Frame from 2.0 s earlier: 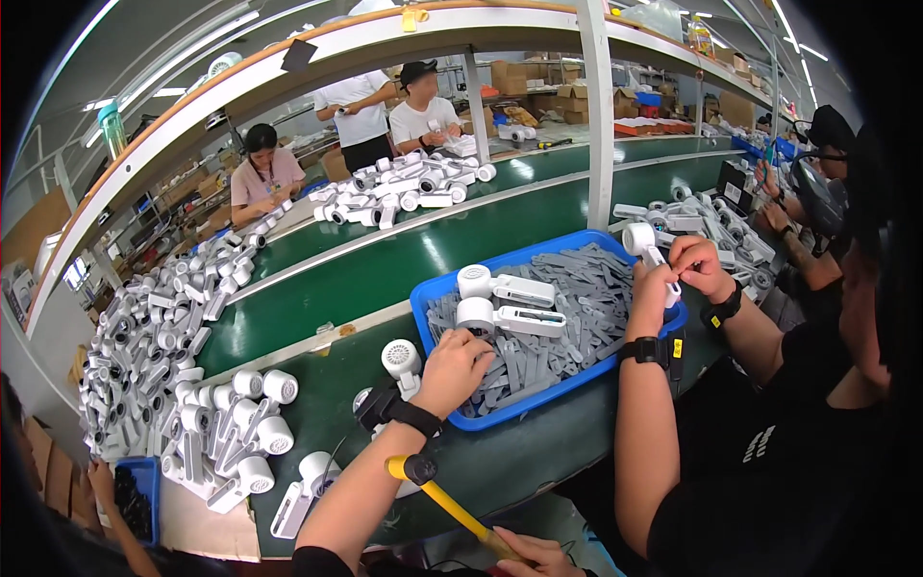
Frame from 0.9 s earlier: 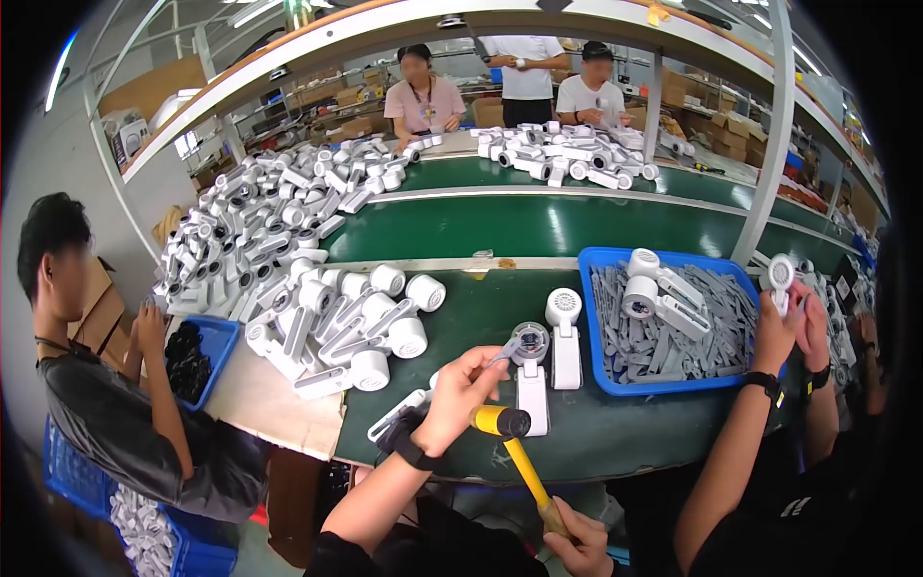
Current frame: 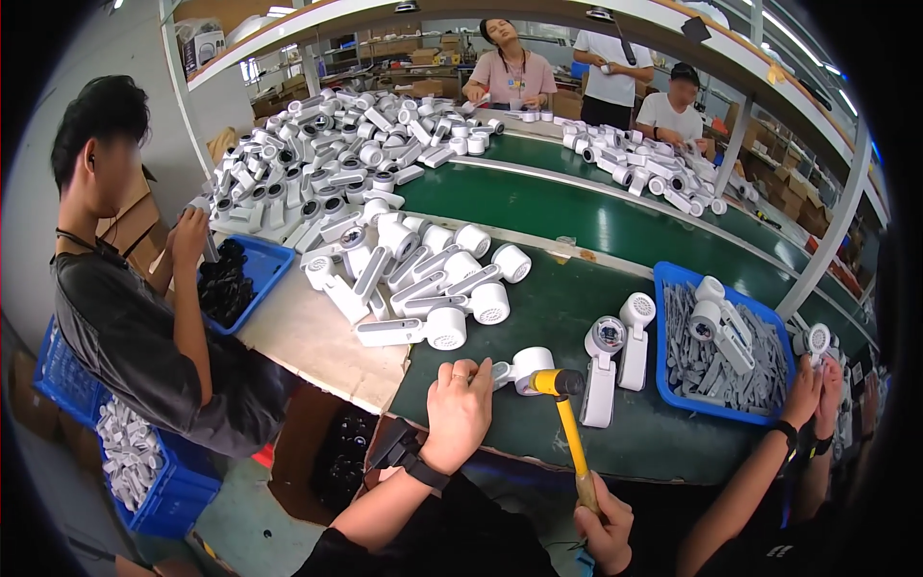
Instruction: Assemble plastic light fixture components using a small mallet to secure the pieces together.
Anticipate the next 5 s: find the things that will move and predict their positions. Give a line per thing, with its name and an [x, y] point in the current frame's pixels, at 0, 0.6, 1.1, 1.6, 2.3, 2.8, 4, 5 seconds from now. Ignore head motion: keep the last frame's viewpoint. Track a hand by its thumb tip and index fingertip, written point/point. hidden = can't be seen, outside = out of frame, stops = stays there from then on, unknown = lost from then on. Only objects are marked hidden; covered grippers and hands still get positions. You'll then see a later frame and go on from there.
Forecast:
yellow-handled mallet: [571, 431] [550, 384] [546, 384] [544, 390] [500, 417] [488, 435] [618, 405] [591, 423]
grey plastic cover strip: [487, 375] [485, 380] [485, 377] [480, 384] [485, 385] [486, 386] [372, 256] hidden
white plastic housing with round head: [509, 374] [512, 375] [513, 375] [513, 377] [514, 379] [513, 381] [383, 237] [370, 296]
white plastic housing with round head: [603, 364] [603, 364] [603, 364] [603, 364] [603, 364] [603, 364] [603, 364] [562, 360]
left hand: [489, 383]/[490, 361] [489, 383]/[489, 366] [492, 379]/[485, 364] [477, 400]/[465, 387] [476, 403]/[464, 385] [474, 404]/[465, 386] [351, 253]/[351, 231] [525, 388]/[525, 356]
right hand: [579, 510]/[591, 473] [579, 466]/[587, 421] [579, 467]/[584, 423] [568, 488]/[574, 442] [547, 492]/[547, 449] [539, 500]/[538, 458] [612, 487]/[633, 451] [591, 504]/[608, 467]

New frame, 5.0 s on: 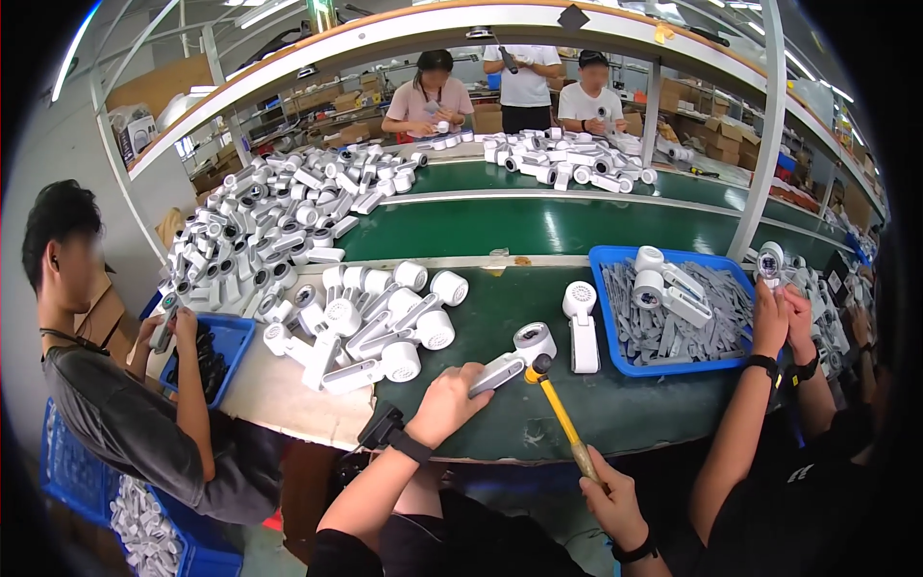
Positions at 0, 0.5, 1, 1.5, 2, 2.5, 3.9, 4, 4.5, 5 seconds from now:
yellow-handled mallet: [560, 411] [528, 386] [508, 404] [483, 412] [485, 417] [516, 401] [461, 416] [457, 415] [445, 438] [487, 404]
white plastic housing with round head: [515, 361] [491, 373] [489, 379] [493, 373] [494, 373] [491, 377] [437, 392] [439, 392] [442, 391] [432, 391]
left hand: [488, 396]/[480, 366] [464, 399]/[456, 388] [468, 400]/[458, 390] [460, 407]/[449, 393] [460, 405]/[450, 394] [462, 406]/[451, 390] [421, 423]/[408, 410] [422, 423]/[408, 410] [422, 423]/[407, 414] [411, 421]/[400, 408]
right hand: [582, 485]/[589, 448] [563, 470]/[564, 426] [556, 472]/[552, 433] [540, 476]/[532, 435] [541, 476]/[532, 438] [562, 465]/[562, 428] [523, 477]/[513, 440] [515, 483]/[504, 446] [505, 496]/[493, 461] [535, 472]/[531, 434]

